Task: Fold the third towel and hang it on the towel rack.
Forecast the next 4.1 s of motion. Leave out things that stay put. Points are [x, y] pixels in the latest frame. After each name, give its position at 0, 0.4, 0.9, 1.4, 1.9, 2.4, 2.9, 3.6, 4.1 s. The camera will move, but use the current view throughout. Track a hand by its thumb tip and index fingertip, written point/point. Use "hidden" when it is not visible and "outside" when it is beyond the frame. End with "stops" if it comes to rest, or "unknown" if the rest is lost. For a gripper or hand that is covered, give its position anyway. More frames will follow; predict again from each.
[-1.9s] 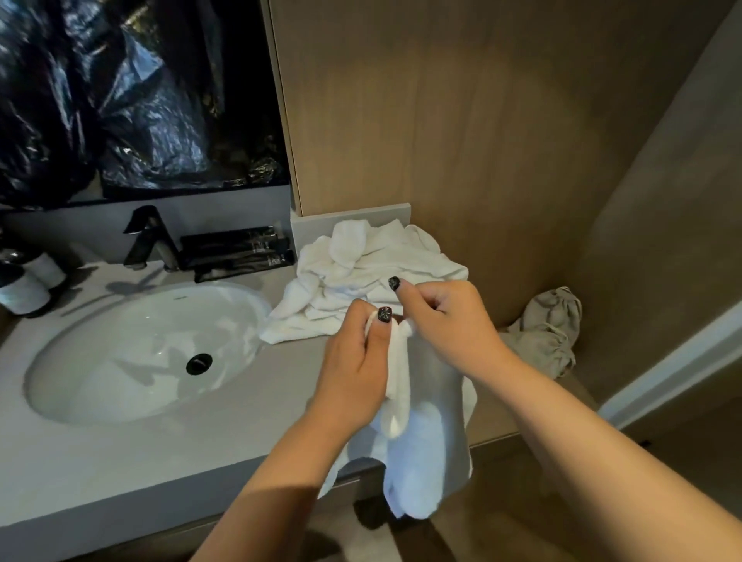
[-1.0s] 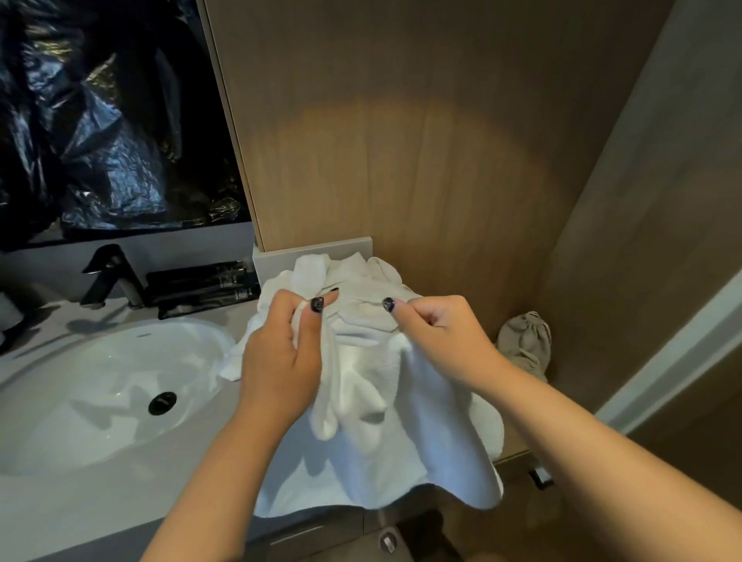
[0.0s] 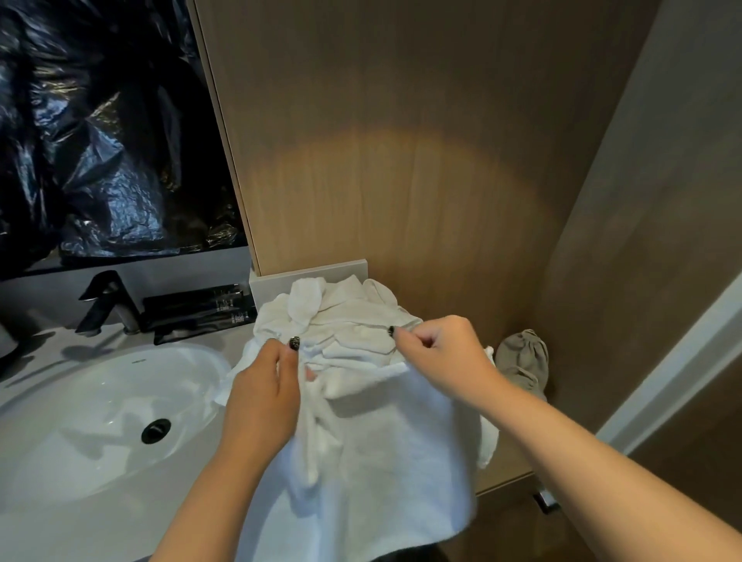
white hand towel: [369, 463] [364, 476] [363, 469] [368, 476] [392, 488] [428, 493] [431, 476] [433, 435] [429, 408]
left hand: [288, 342]/[298, 368] [307, 343]/[316, 376] [238, 353]/[255, 381] [299, 334]/[299, 368] [378, 346]/[394, 349] [414, 362]/[435, 350] [426, 367]/[419, 326] [435, 387]/[411, 358] [425, 349]/[413, 356]
right hand: [396, 330]/[437, 356] [350, 336]/[396, 369] [433, 412]/[475, 405] [423, 391]/[392, 373] [419, 383]/[439, 398] [429, 373]/[428, 372] [441, 360]/[449, 365] [440, 298]/[441, 299] [410, 272]/[417, 272]

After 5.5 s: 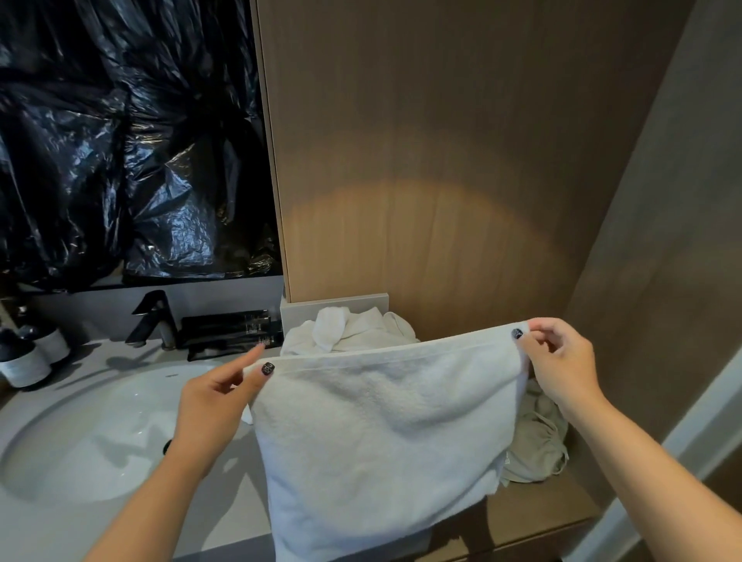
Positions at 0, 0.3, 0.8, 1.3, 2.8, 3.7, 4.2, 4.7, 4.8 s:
white hand towel: [383, 440] [359, 462] [296, 472] [336, 422] [351, 405] [331, 431] [333, 435] [335, 432] [333, 427]
left hand: [268, 366]/[264, 341] [247, 399]/[242, 393] [185, 391]/[182, 395] [244, 328]/[244, 328] [321, 442]/[314, 408] [278, 478]/[276, 444] [302, 495]/[305, 454] stops
right hand: [522, 334]/[520, 327] [498, 370]/[492, 357] [423, 378]/[424, 368] [424, 319]/[433, 312] [349, 447]/[346, 409] [392, 469]/[411, 437] [434, 535]/[446, 523] [470, 554]/[468, 541] [463, 532]/[462, 508]

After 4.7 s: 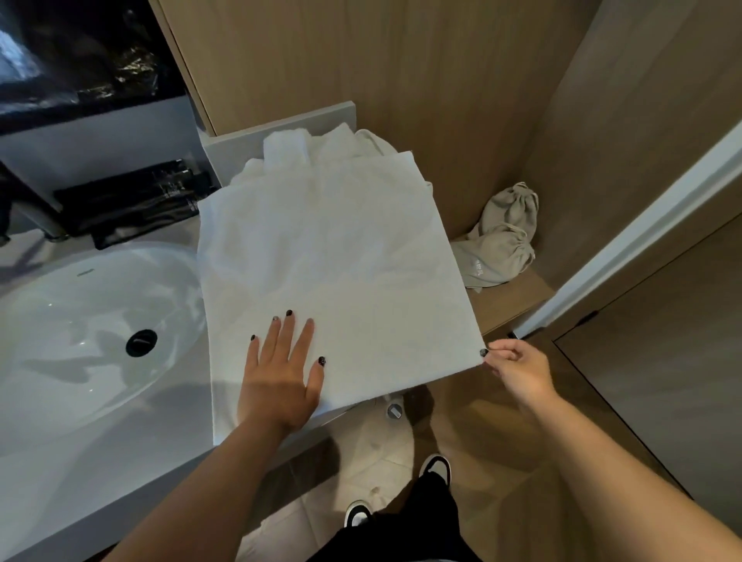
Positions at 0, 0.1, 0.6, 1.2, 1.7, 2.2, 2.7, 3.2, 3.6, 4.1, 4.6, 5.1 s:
white hand towel: [334, 290] [331, 286] [331, 286] [331, 286] [334, 288] [335, 297] [342, 312] [373, 401] [368, 375] [336, 330] stops
left hand: [317, 360]/[306, 324] [317, 361]/[306, 325] [292, 360]/[264, 324] [297, 437]/[292, 441] [261, 413]/[271, 416] [222, 427]/[219, 425] [237, 470]/[217, 433] [205, 543]/[202, 522] [192, 458]/[189, 456] [178, 312]/[188, 325] [219, 298]/[218, 311] [240, 323]/[232, 317]
right hand: [490, 360]/[488, 351] [487, 347]/[486, 328] [378, 333]/[382, 303] [330, 397]/[329, 401] [396, 363]/[395, 357] [491, 357]/[501, 344] [509, 368]/[498, 342] [542, 378]/[542, 370] [521, 329]/[519, 328] [447, 232]/[446, 231] [428, 243]/[424, 240] [416, 242]/[415, 249]

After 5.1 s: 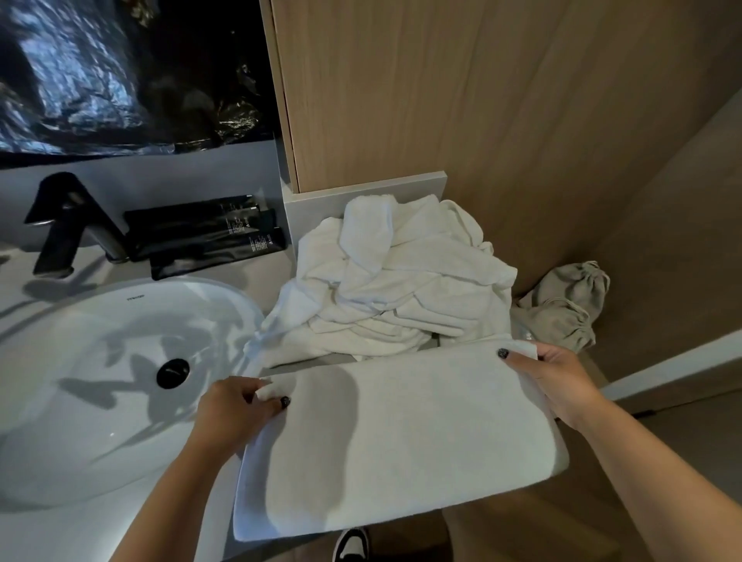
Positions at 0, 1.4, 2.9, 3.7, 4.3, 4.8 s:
white hand towel: [400, 438] outside [365, 427] [358, 428] [358, 428] [347, 443]
left hand: [285, 399]/[280, 396] outside/[179, 521] [326, 421]/[323, 382] [277, 426]/[246, 380] [290, 479]/[270, 427] [249, 557]/[248, 475]
right hand: [508, 361]/[492, 350] [611, 483]/[617, 473] [343, 427]/[340, 380] [428, 397]/[436, 349] [424, 453]/[434, 398] [465, 510]/[417, 438]

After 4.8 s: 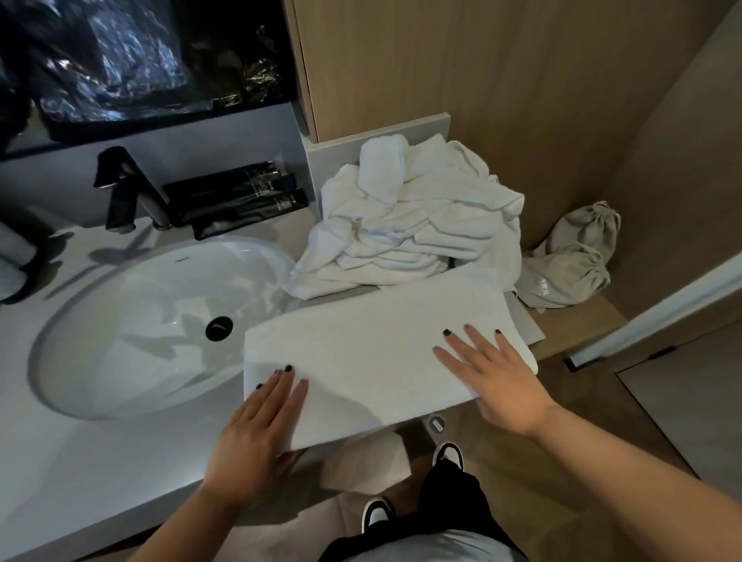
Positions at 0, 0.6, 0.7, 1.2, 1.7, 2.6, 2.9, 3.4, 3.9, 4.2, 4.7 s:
white hand towel: [380, 357] [376, 336] [377, 332] [377, 327] [369, 327] [367, 330] stops
left hand: [308, 444]/[300, 382] [260, 378]/[259, 380] [259, 366]/[255, 369] [253, 346]/[245, 349] [242, 347]/[240, 350] [262, 336]/[242, 345] [340, 341]/[342, 321] [323, 345]/[309, 319] [290, 353]/[290, 315] [295, 347]/[288, 312] [334, 343]/[325, 312]
right hand: [488, 407]/[441, 348] [494, 326]/[495, 330] [489, 316]/[490, 317] [484, 294]/[499, 298] [487, 290]/[502, 295] [481, 305]/[494, 313] [441, 328]/[421, 299] [388, 333]/[391, 298] [451, 322]/[450, 282] [450, 317]/[451, 279] [401, 334]/[406, 298]

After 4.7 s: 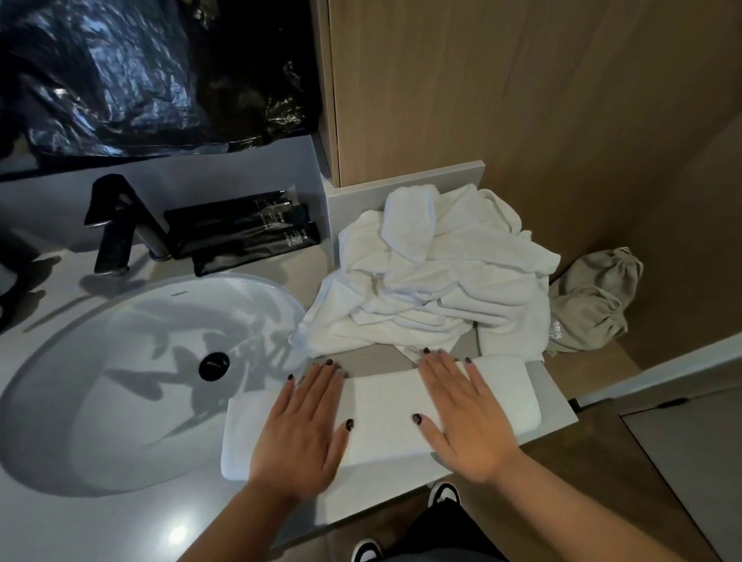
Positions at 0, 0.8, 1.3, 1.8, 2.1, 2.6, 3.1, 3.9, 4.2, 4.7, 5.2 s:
white hand towel: [383, 417] [390, 424] [459, 527] outside hidden hidden hidden hidden hidden hidden hidden
left hand: [345, 417]/[335, 374] [401, 402]/[390, 362] [463, 487]/[432, 465] outside/[714, 436] outside unknown
right hand: [420, 409]/[425, 362] [462, 440]/[484, 418] [478, 471]/[483, 465] outside outside unknown

